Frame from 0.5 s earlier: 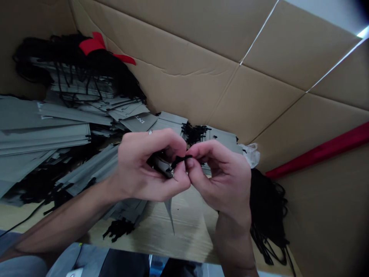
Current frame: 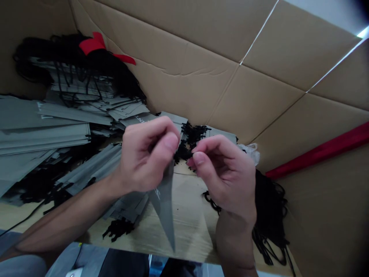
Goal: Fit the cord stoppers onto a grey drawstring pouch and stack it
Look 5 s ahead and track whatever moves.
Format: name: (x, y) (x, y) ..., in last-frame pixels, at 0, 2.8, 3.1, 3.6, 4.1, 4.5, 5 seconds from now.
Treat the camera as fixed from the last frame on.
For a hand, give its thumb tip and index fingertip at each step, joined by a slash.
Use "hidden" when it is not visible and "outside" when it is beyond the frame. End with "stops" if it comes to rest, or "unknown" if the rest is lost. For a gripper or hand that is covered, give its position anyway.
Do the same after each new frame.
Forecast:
grey INTEX drawstring pouch: (163, 192) (156, 139) (155, 139) (153, 144) (151, 164) (176, 159) (178, 152)
right hand: (189, 158)/(193, 160) (161, 170)/(167, 189) (171, 163)/(172, 185) (170, 161)/(170, 182) (157, 179)/(168, 158) (193, 144)/(197, 147) (202, 129)/(203, 131)

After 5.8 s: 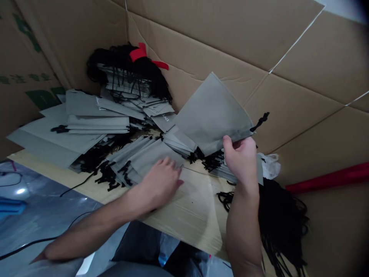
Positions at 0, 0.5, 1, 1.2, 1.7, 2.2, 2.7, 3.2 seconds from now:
grey INTEX drawstring pouch: (212, 115) (195, 127) (156, 154) (148, 160) (152, 162) (150, 162) (151, 159) (148, 160)
left hand: (181, 180)/(176, 176) (144, 176)/(145, 165) (132, 173)/(134, 164) (123, 168)/(118, 157) (134, 151)/(131, 147) (136, 157)/(136, 145) (149, 186)/(155, 170) (152, 185)/(159, 172)
right hand: (223, 136)/(224, 140) (208, 140)/(212, 134) (169, 151)/(170, 149) (166, 154)/(169, 150) (176, 155)/(182, 151) (168, 159)/(174, 151) (175, 150)/(180, 146) (172, 151)/(176, 148)

